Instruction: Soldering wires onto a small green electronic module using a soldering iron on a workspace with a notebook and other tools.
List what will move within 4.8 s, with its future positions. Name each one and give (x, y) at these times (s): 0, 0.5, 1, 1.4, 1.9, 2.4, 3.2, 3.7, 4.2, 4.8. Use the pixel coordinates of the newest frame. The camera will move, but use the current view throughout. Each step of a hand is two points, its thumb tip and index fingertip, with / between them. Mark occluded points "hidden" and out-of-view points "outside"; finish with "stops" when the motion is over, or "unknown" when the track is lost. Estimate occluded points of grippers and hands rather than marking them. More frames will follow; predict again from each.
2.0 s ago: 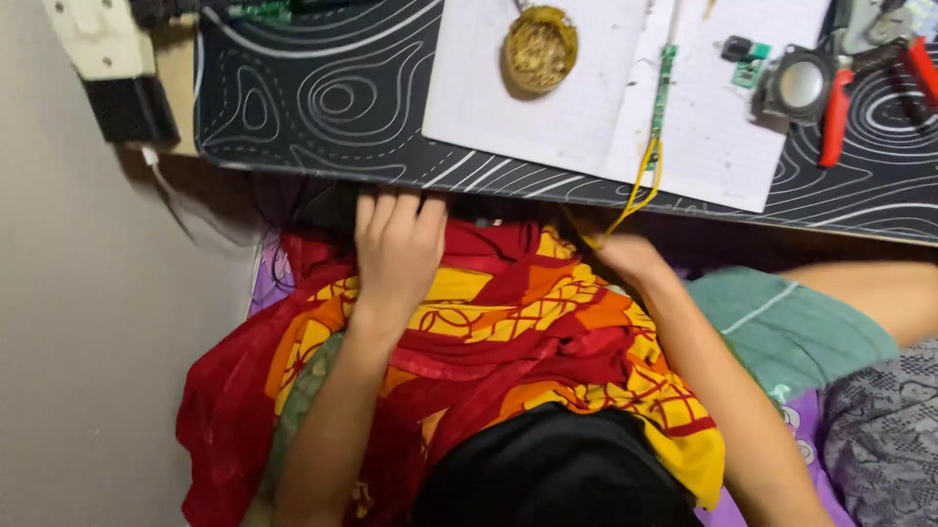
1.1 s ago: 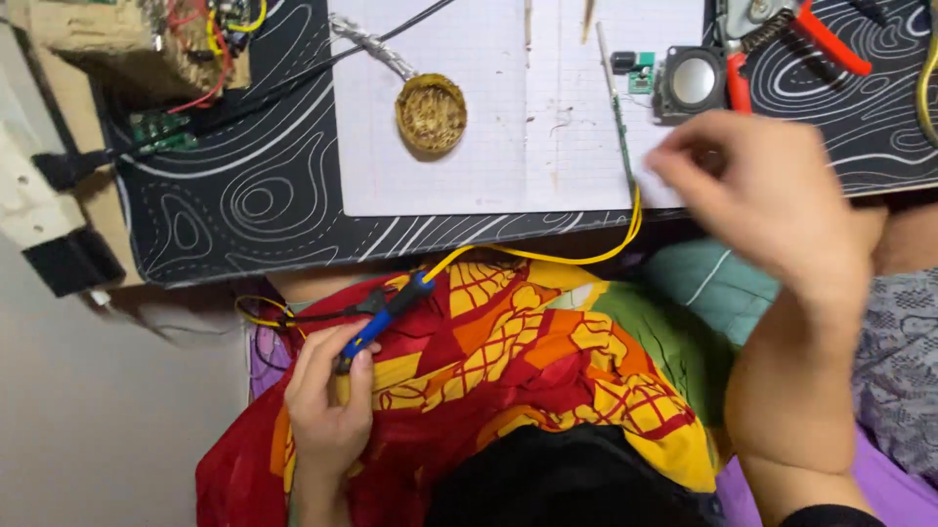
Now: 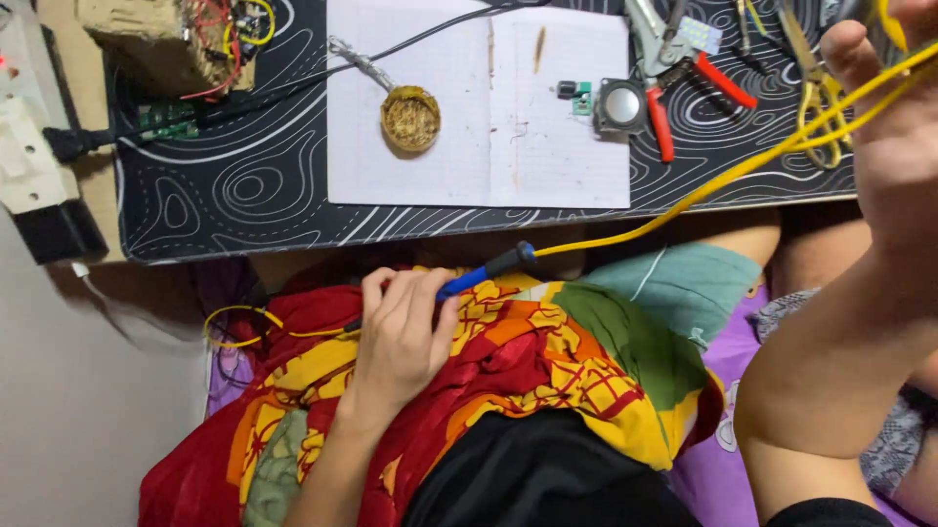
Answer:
blue soldering iron handle with black grip: (481, 274) (622, 256) (711, 210) (729, 211) (702, 208) (678, 210) (653, 216) (562, 160) (528, 123) (583, 122)
narrow green circuit board with white heating rod: (802, 60) outside outside outside outside outside outside outside outside (675, 10)
yellow wire: (703, 190) (841, 180) outside (921, 133) (854, 145) (796, 146) (465, 290) (418, 254) (399, 173) (556, 129)
left hand: (452, 297)/(451, 274) (575, 277)/(581, 248) (645, 250)/(667, 213) (661, 253)/(684, 215) (647, 250)/(678, 192) (628, 252)/(651, 188) (628, 256)/(635, 213) (549, 203)/(562, 173) (512, 154)/(532, 145) (555, 175)/(558, 123)
right hand: (854, 51)/(834, 46) (930, 53)/(910, 43) outside outside (930, 104)/outside (878, 112)/(934, 61) (859, 74)/(901, 25) outside/(714, 1) (596, 9)/(598, 26) (689, 24)/(677, 38)

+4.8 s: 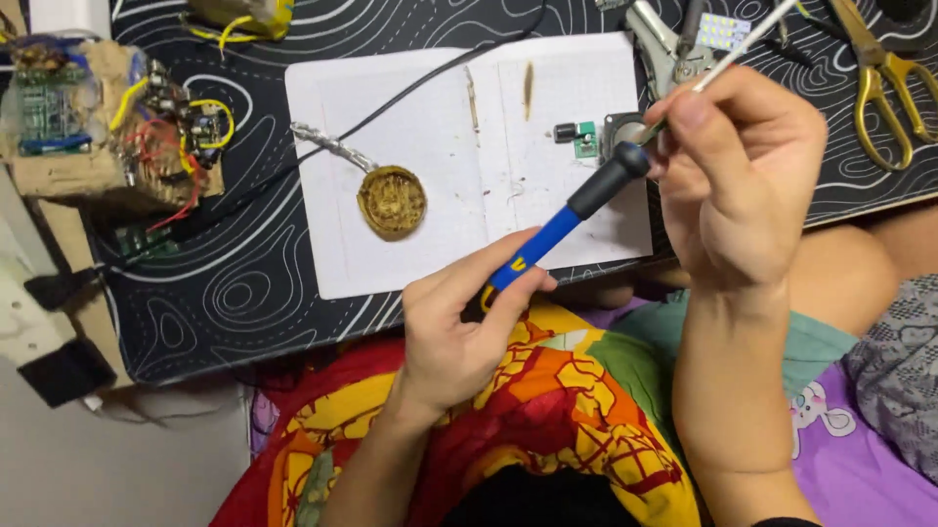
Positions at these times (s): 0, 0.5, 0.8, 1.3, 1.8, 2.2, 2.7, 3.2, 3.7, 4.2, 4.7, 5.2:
blue soldering iron handle with black grip: (564, 221) (567, 262) (566, 246) (567, 243) (574, 233) (576, 238) (569, 243) (570, 244) (563, 245) (563, 249) (558, 247) (557, 244)
narrow green circuit board with white heating rod: (660, 126) (757, 115) (728, 123) (673, 151) (656, 147) (657, 164) (645, 174) (643, 179) (637, 183) (646, 187) (636, 183) (634, 179)
yellow wire: (529, 247) (672, 183) (660, 180) hidden hidden hidden hidden hidden hidden hidden hidden hidden
left hand: (536, 281)/(534, 228) (540, 306)/(537, 265) (535, 289)/(532, 246) (538, 290)/(534, 247) (549, 289)/(544, 242) (550, 291)/(545, 245) (547, 291)/(543, 246) (543, 291)/(540, 248) (538, 292)/(535, 248) (535, 293)/(534, 246) (533, 292)/(526, 248) (531, 287)/(523, 243)
right hand: (688, 104)/(675, 115) (859, 48)/(846, 54) (819, 59)/(809, 86) (749, 93)/(742, 114) (666, 150)/(673, 161) (685, 145)/(681, 142) (689, 151)/(666, 148) (677, 152)/(667, 159) (670, 161)/(656, 163) (681, 174)/(690, 173) (657, 174)/(661, 167) (654, 166)/(648, 158)

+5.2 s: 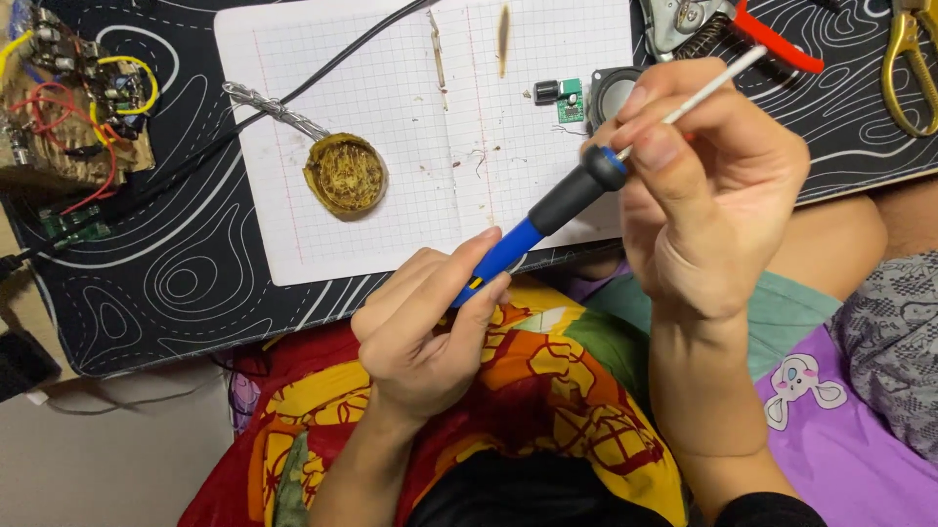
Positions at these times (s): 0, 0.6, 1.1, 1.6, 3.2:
blue soldering iron handle with black grip: (533, 228) (599, 189) (617, 200) (557, 205) (639, 173)
left hand: (504, 277)/(493, 228) (535, 290)/(541, 287) (554, 314)/(552, 314) (536, 268)/(518, 221) (393, 371)/(358, 321)
right hand: (649, 138)/(643, 126) (671, 138)/(616, 97) (696, 148)/(641, 105) (624, 152)/(585, 101) (708, 130)/(666, 102)

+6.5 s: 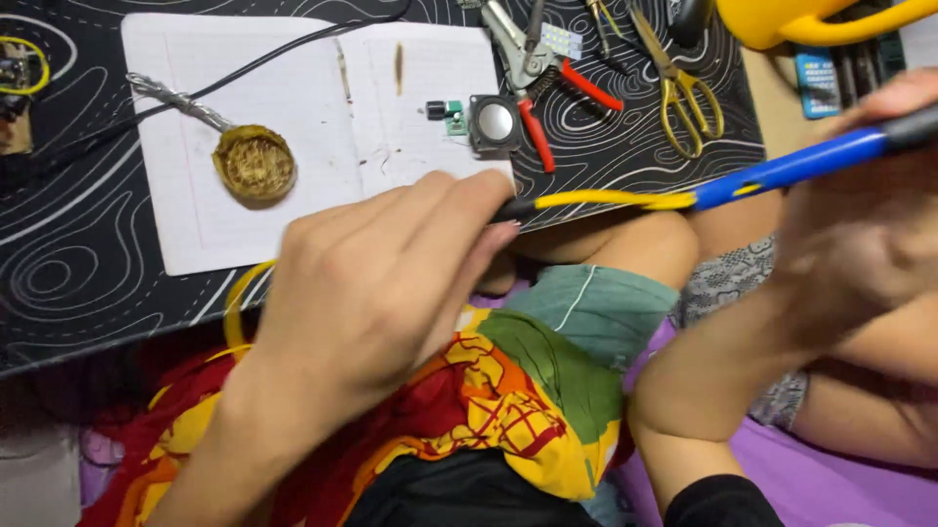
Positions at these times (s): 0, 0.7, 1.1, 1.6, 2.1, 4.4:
blue soldering iron handle with black grip: (865, 143) (596, 204) (551, 207) (465, 216) (441, 211) hidden
yellow wire: (608, 198) (243, 357) (251, 338) (241, 348) (226, 368) (407, 409)
left hand: (499, 218)/(500, 177) (470, 298)/(467, 264) (447, 293)/(451, 270) (432, 292)/(445, 278) (422, 288)/(434, 266) (191, 469)/(184, 453)
right hand: outside (763, 225)/(737, 169) (596, 189)/(580, 133) (468, 202)/(461, 117) (439, 205)/(426, 181) unknown

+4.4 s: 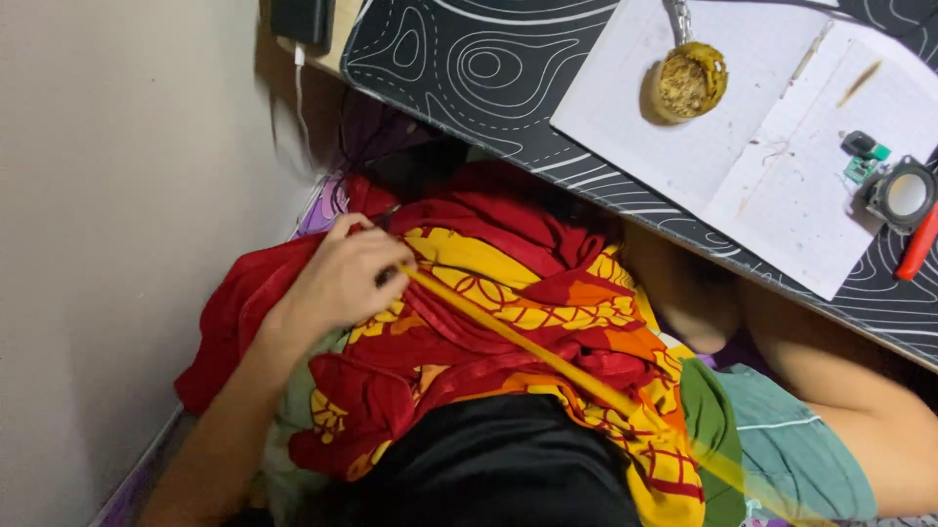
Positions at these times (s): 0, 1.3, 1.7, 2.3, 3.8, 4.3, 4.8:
blue soldering iron handle with black grip: hidden hidden outside (915, 125) (820, 167) (824, 172) (832, 186)
yellow wire: (572, 373) hidden (736, 401) (750, 375) (698, 376) (705, 387) (716, 394)
thin black power cord: hidden (293, 394) (466, 328) (475, 319) hidden hidden hidden
left hand: (406, 274)/(410, 260) (39, 461)/(56, 463) (562, 214)/(543, 207) (564, 225)/(550, 213) unknown

